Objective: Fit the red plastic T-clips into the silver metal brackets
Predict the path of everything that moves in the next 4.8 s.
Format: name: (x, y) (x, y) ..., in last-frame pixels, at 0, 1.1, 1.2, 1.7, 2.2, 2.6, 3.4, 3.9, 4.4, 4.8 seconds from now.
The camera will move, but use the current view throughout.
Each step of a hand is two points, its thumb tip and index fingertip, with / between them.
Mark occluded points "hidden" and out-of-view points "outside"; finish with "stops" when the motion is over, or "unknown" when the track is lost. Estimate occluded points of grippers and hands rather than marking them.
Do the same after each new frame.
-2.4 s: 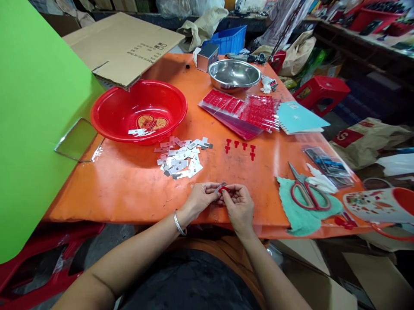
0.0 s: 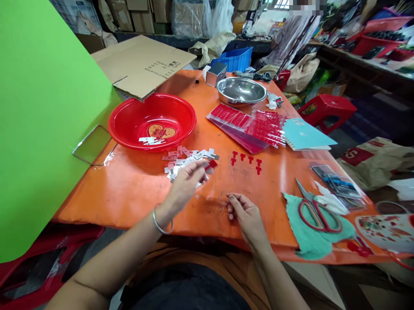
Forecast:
silver metal bracket: hidden (209, 190) (217, 192) (226, 199) (236, 180) (247, 160) (250, 159) (247, 179) (230, 204) (230, 203)
red plastic T-clip: (258, 170) (258, 170) (258, 170) (258, 170) (258, 170) (258, 168) (262, 169) (259, 188) (235, 206) (235, 206)
left hand: (205, 170)/(211, 164) (210, 192)/(214, 198) (218, 196)/(220, 197) (225, 199)/(225, 200) (232, 180)/(234, 183) (248, 162)/(247, 163) (251, 160)/(250, 159) (252, 180)/(251, 181) (235, 208)/(236, 204) (234, 209)/(237, 204)
right hand: (230, 196)/(227, 197) (209, 207)/(206, 204) (220, 212)/(217, 202) (235, 204)/(229, 196) (262, 174)/(258, 172) (261, 168)/(260, 169) (266, 169)/(266, 170) (259, 187)/(265, 189) (233, 205)/(239, 205) (233, 205)/(238, 206)

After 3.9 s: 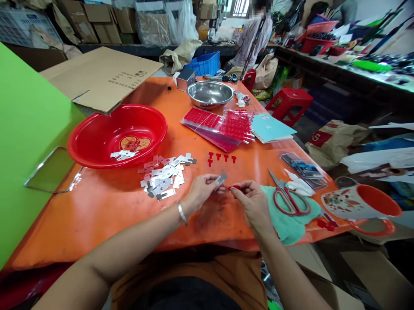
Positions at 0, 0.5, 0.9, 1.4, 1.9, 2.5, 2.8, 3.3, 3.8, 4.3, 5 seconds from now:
silver metal bracket: (221, 179) (209, 207) (209, 207) (208, 208) (209, 207) (209, 208) (210, 209) (210, 208) (208, 209) (139, 153) hidden
red plastic T-clip: (232, 187) (213, 209) (213, 209) (213, 209) (211, 208) (212, 204) (212, 204) (213, 202) (211, 205) (147, 153) hidden
left hand: (224, 180)/(225, 181) (213, 211)/(215, 206) (212, 212)/(215, 206) (213, 212)/(215, 206) (214, 209)/(214, 206) (214, 209)/(214, 207) (214, 209)/(215, 208) (213, 209)/(215, 207) (213, 209)/(215, 207) (133, 152)/(138, 145) (148, 167)/(150, 164)
right hand: (231, 186)/(238, 187) (210, 208)/(217, 207) (211, 209)/(217, 207) (210, 208)/(216, 208) (214, 210)/(214, 208) (216, 202)/(218, 205) (213, 203)/(217, 206) (211, 204)/(212, 206) (214, 201)/(214, 210) (215, 200)/(213, 206) (211, 181)/(211, 183)

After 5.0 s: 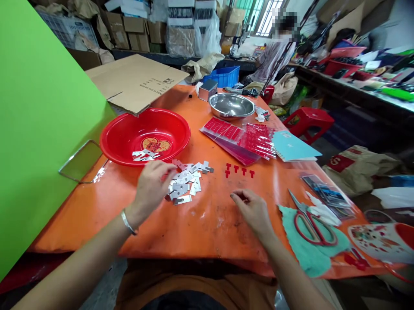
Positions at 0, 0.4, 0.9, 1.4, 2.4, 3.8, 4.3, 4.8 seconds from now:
silver metal bracket: hidden hidden hidden hidden (210, 218) (217, 226) stops
red plastic T-clip: (227, 173) (227, 173) (228, 174) (242, 179) (231, 222) (221, 227) (219, 226) (219, 224)
left hand: (174, 171)/(176, 168) (209, 186)/(208, 187) (230, 184)/(227, 167) (228, 182)/(226, 167) (219, 222)/(214, 207) (224, 237)/(226, 225) (227, 229)/(225, 223) (227, 228)/(225, 224)
right hand: (233, 194)/(231, 196) (232, 171)/(229, 172) (230, 171)/(228, 171) (242, 181)/(244, 181) (229, 221)/(235, 222) (219, 226)/(223, 226) (220, 226)/(223, 226) (224, 222)/(225, 225)

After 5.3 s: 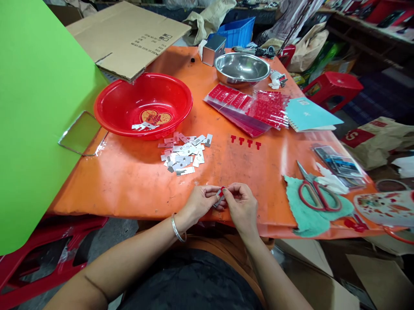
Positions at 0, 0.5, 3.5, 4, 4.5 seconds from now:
right hand: (227, 188)/(228, 191) (225, 188)/(234, 185) (238, 186)/(228, 191) (226, 184)/(224, 185) (266, 151)/(261, 152)

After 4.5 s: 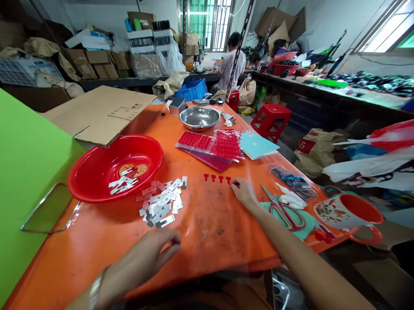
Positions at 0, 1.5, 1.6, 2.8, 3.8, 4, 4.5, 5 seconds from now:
red plastic T-clip: (228, 179) (230, 179) (234, 179) (220, 214) (206, 226) (206, 227) stops
silver metal bracket: hidden hidden hidden (189, 181) (203, 225) stops
left hand: (180, 244)/(180, 246) (229, 189)/(225, 177) (229, 190)/(225, 177) (190, 186)/(188, 184) (209, 230)/(208, 224) (209, 230)/(208, 224) (210, 232)/(208, 224) (207, 226)/(207, 222)
right hand: (233, 184)/(230, 186) (232, 178)/(231, 178) (235, 177)/(234, 178) (217, 215)/(225, 213) (204, 227)/(210, 226) stops

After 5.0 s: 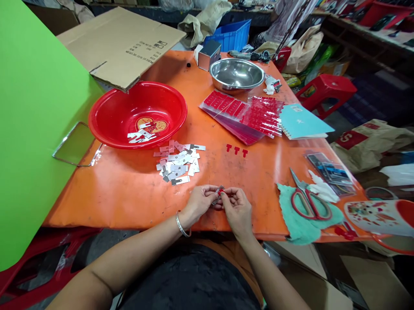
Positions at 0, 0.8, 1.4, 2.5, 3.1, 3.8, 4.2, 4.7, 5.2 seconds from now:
red plastic T-clip: (221, 190) (221, 189) (220, 188) (157, 119) hidden hidden hidden hidden hidden
silver metal bracket: (218, 193) (218, 194) (217, 192) (151, 122) hidden hidden hidden hidden hidden
silver metal bracket: (180, 180) (180, 180) (180, 180) (180, 180) (179, 181) (177, 180) (209, 182) (215, 184) (220, 151)
left hand: (224, 193)/(224, 190) (225, 192)/(224, 191) (225, 194)/(225, 190) (152, 124)/(156, 118) (153, 137)/(156, 134) (163, 171)/(165, 171) (210, 183)/(212, 185) (209, 188)/(211, 191) (220, 156)/(220, 157)
right hand: (223, 193)/(225, 193) (224, 187)/(226, 190) (222, 186)/(230, 188) (216, 191)/(215, 191) (189, 181)/(185, 183) (184, 182)/(185, 183) (220, 191)/(219, 182) (223, 195)/(215, 183) (242, 152)/(239, 151)

